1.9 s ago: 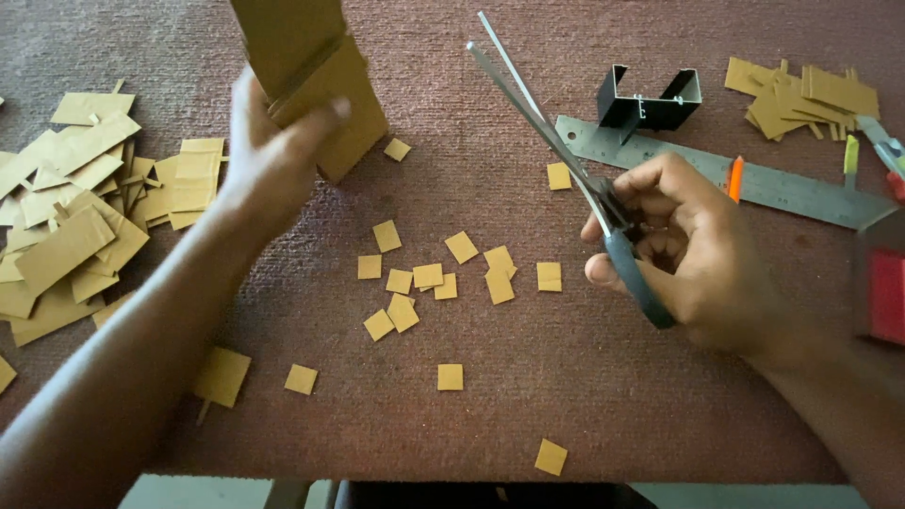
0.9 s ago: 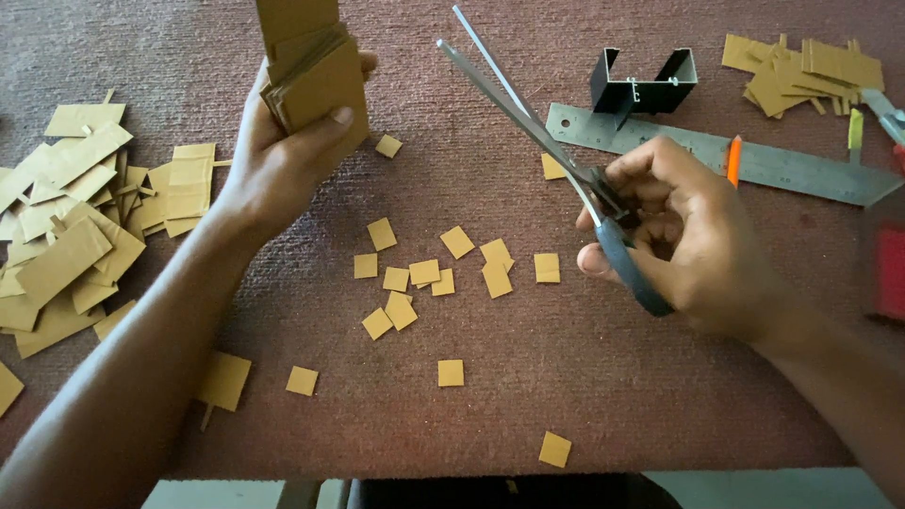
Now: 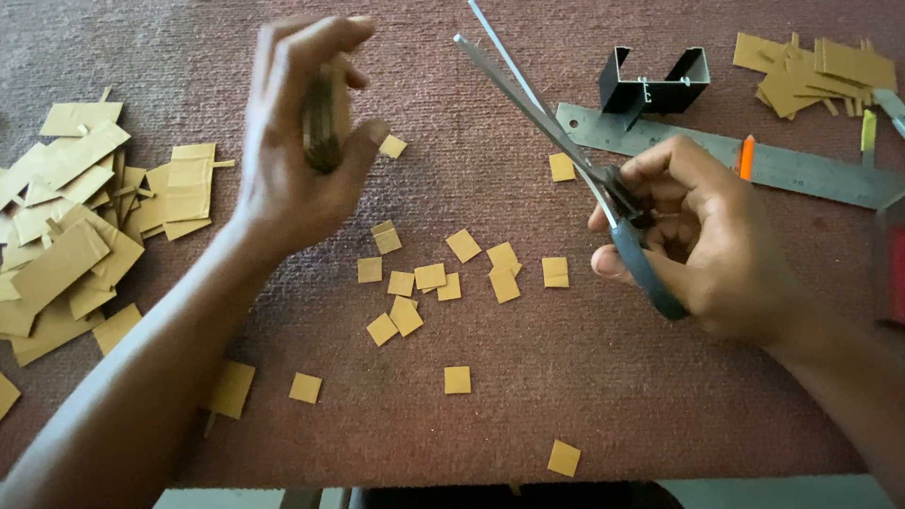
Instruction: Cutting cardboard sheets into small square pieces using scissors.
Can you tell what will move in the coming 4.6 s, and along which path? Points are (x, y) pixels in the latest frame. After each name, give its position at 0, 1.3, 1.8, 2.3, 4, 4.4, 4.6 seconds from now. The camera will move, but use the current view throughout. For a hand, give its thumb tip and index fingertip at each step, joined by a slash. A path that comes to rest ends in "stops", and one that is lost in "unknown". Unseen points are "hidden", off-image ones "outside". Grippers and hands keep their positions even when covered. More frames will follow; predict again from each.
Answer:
scissors with dark handles: (587, 171) (585, 179) (581, 171) (569, 167) (573, 222) (553, 220) (547, 219)
stack of cardboard sheets: (325, 116) (291, 118) (303, 131) (338, 113) stops
left hand: (377, 119)/(363, 33) (335, 128)/(308, 84) (374, 156)/(319, 100) (387, 150)/(347, 44) (457, 298)/(428, 260) (300, 140)/(263, 85) (314, 166)/(281, 121)
right hand: (593, 264)/(618, 200) (591, 269)/(618, 198) (595, 265)/(625, 195) (582, 249)/(633, 185) (607, 291)/(612, 200) (586, 280)/(608, 198) (581, 280)/(604, 198)

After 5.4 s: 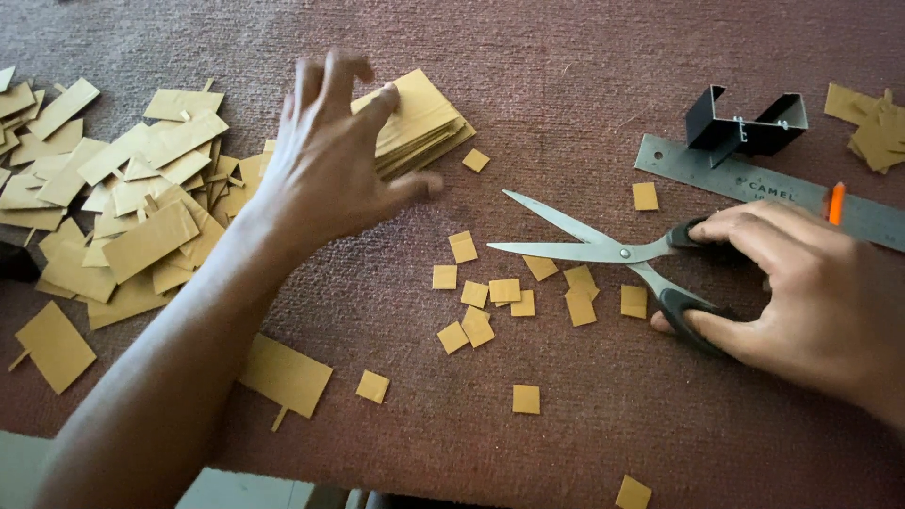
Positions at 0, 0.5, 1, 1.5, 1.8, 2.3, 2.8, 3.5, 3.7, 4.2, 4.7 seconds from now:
scissors with dark handles: (625, 253) (627, 254) (645, 232) (660, 215) (653, 228) (583, 196) (593, 231) (595, 238) stops
stack of cardboard sheets: (416, 124) (357, 77) (377, 115) (359, 125) stops
single cardboard sheet: hidden hidden (377, 110) (383, 79) (477, 102) (474, 100) (496, 163) (494, 176) (502, 192) (505, 194) (498, 189)
left hand: (441, 182)/(391, 101) (310, 38)/(297, 71) (388, 150)/(346, 96) (390, 142)/(347, 55) (488, 170)/(427, 68) (497, 182)/(431, 70) (494, 196)/(481, 211) (500, 226)/(484, 249) (506, 240)/(483, 265) (515, 238)/(462, 264) (508, 235)/(502, 256)
right hand: (663, 312)/(697, 238) (661, 319)/(697, 238) (669, 302)/(721, 224) (679, 284)/(736, 212) (661, 318)/(683, 244) (585, 269)/(593, 219) (616, 313)/(614, 241) (631, 326)/(619, 247) (637, 324)/(616, 243) (640, 325)/(615, 250) (629, 313)/(616, 257)

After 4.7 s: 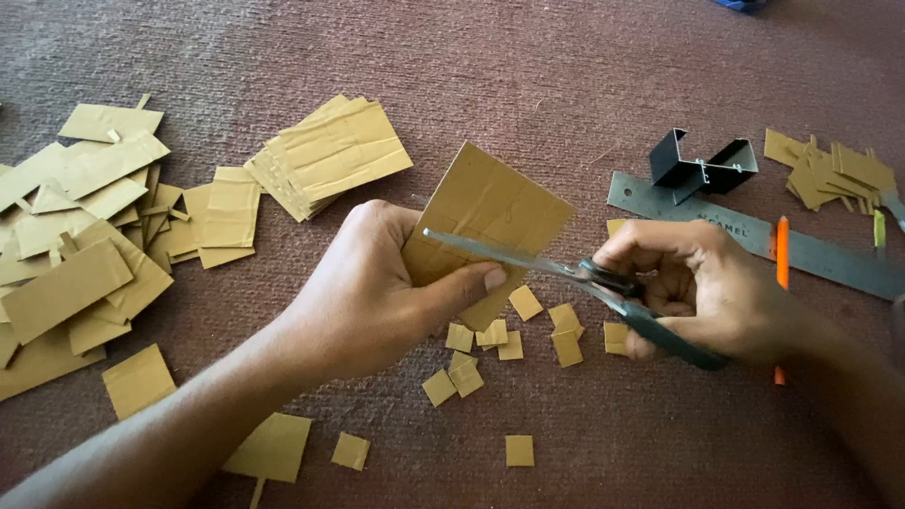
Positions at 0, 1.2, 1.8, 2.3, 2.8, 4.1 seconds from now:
scissors with dark handles: (577, 276) (581, 282) (574, 283) (574, 285) (592, 253) (595, 297)
single cardboard sheet: (486, 229) (501, 244) (508, 252) (506, 255) (506, 186) (414, 111)
left hand: (498, 278)/(491, 299) (500, 279)/(465, 321) (511, 286)/(441, 324) (509, 290)/(445, 325) (502, 268)/(506, 229) (364, 126)/(364, 169)
right hand: (613, 350)/(596, 292) (620, 369)/(597, 295) (603, 368)/(592, 300) (593, 358)/(588, 306) (613, 292)/(602, 299) (665, 383)/(627, 351)

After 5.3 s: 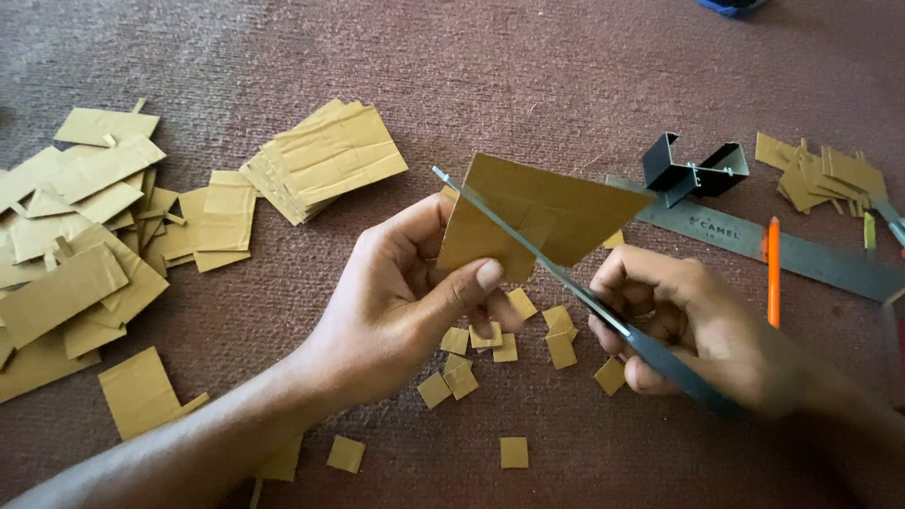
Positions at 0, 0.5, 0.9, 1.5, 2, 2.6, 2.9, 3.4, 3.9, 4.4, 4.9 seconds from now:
left hand: (502, 269)/(510, 240) (488, 246)/(482, 256) (505, 266)/(512, 270) (513, 275)/(514, 290) (509, 270)/(505, 289) (503, 266)/(496, 288) (484, 243)/(486, 286) (486, 258)/(488, 292) (484, 252)/(486, 290) (488, 253)/(485, 296) (491, 255)/(492, 299)
right hand: (613, 375)/(609, 338) (606, 374)/(601, 338) (595, 360)/(596, 336) (607, 388)/(602, 352) (597, 377)/(594, 341) (586, 380)/(596, 337) (581, 375)/(595, 333) (588, 376)/(589, 331) (600, 391)/(585, 328) stops

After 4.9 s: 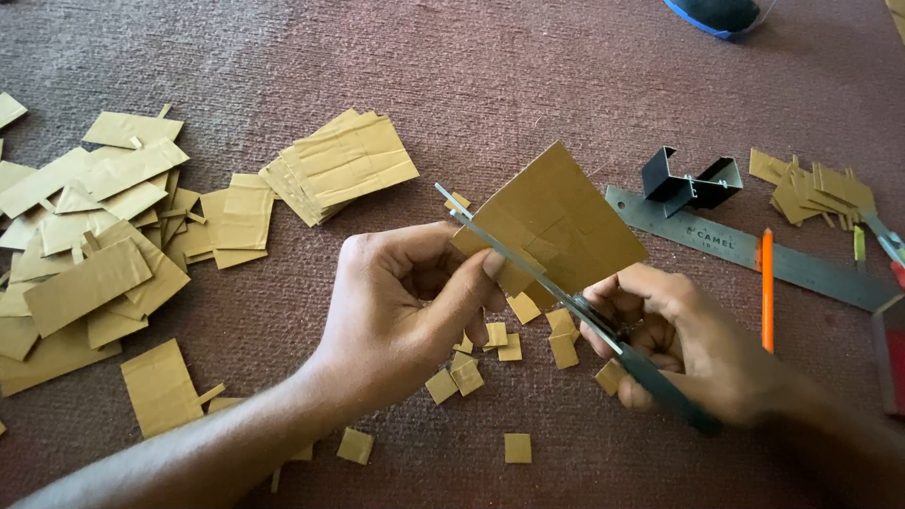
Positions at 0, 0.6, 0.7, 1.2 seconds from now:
right hand: (602, 394)/(584, 334) (581, 379)/(594, 339) stops

